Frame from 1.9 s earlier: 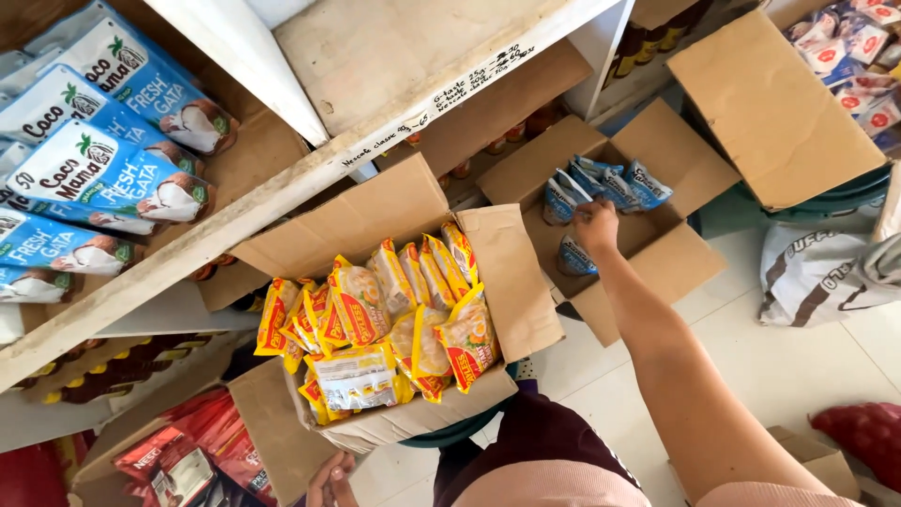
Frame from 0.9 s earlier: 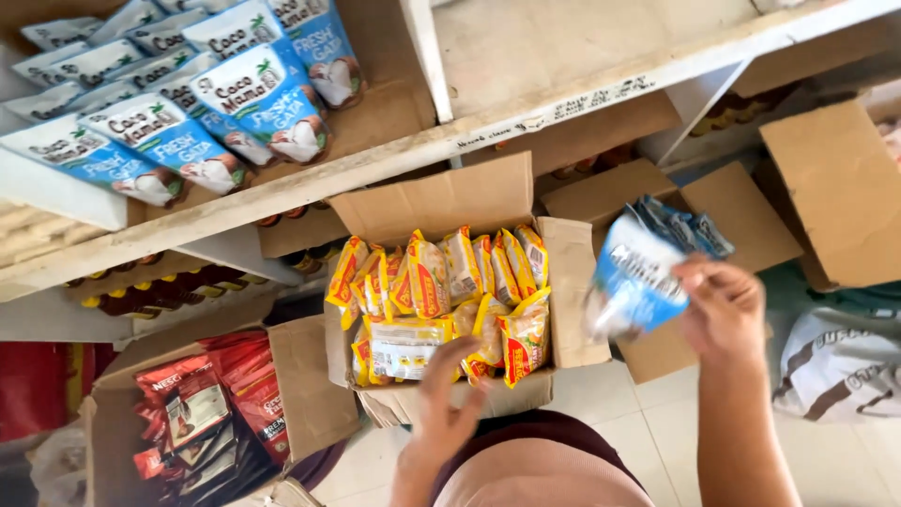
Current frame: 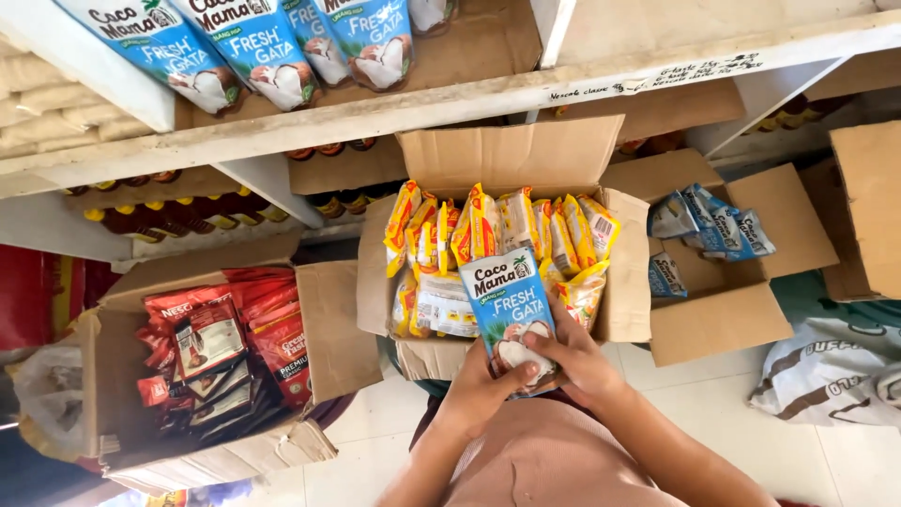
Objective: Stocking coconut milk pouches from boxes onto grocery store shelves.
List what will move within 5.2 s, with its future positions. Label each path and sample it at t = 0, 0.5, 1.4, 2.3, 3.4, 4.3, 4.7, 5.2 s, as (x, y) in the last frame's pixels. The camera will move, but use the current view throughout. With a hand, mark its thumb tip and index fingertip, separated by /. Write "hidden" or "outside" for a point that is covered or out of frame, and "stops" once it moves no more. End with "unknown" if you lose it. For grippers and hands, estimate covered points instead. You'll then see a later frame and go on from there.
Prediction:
blue Coco Mama coconut milk pouch: (512, 318) (490, 312) (448, 335) (451, 329) (431, 324) (460, 315) (483, 277) (493, 232)
left hand: (533, 363)/(525, 326) (508, 365)/(488, 316) (472, 341)/(452, 308) (456, 307)/(444, 284) (402, 283)/(402, 278) (448, 300)/(454, 288) (490, 332)/(478, 307) (467, 283)/(454, 264)
right hand: (527, 337)/(530, 288) (515, 361)/(503, 319) (486, 381)/(476, 355) (490, 372)/(480, 342) (487, 370)/(476, 328) (486, 366)/(483, 331) (494, 335)/(495, 307) (498, 278)/(501, 240)

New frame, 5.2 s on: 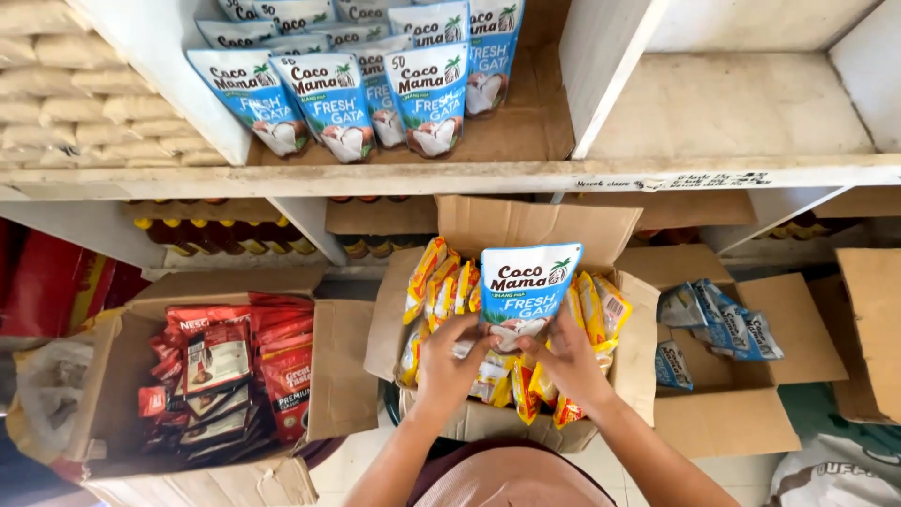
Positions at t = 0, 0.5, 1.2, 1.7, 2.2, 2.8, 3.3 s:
blue Coco Mama coconut milk pouch: (525, 296) (548, 118) (507, 74) (500, 72) (502, 72) (497, 61) (497, 61)
left hand: (492, 339)/(482, 319) (504, 166)/(486, 149) (495, 144)/(501, 126) (494, 143)/(499, 130) (493, 143)/(488, 133) (437, 277)/(434, 260) (384, 369)/(381, 357)
right hand: (522, 339)/(529, 303) (526, 169)/(536, 141) (502, 124)/(507, 96) (498, 123)/(507, 97) (496, 121)/(511, 95) (552, 152)/(581, 118) (743, 371)/(746, 369)

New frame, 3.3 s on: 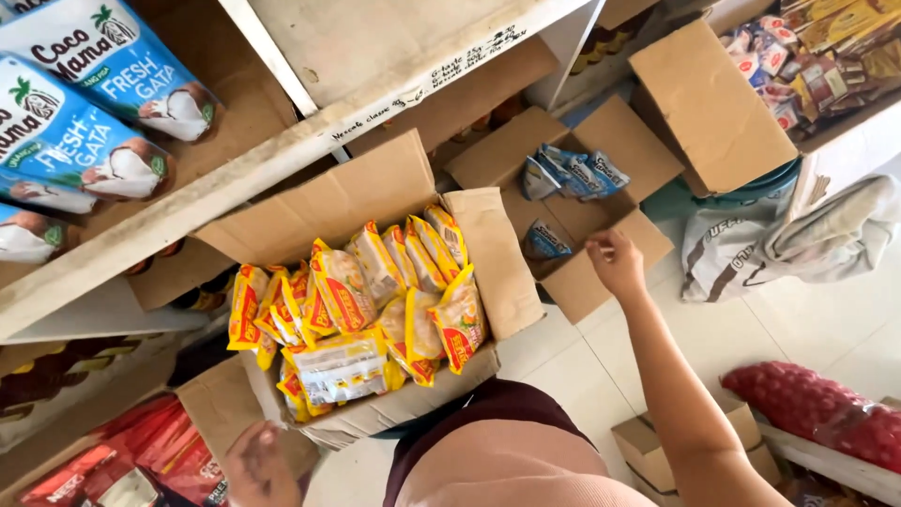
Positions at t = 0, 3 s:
blue Coco Mama coconut milk pouch marked 50: (545, 242) (383, 347)
left hand: (264, 442)/(257, 430) (364, 362)/(371, 338)
right hand: (586, 242)/(589, 238) (373, 356)/(365, 337)

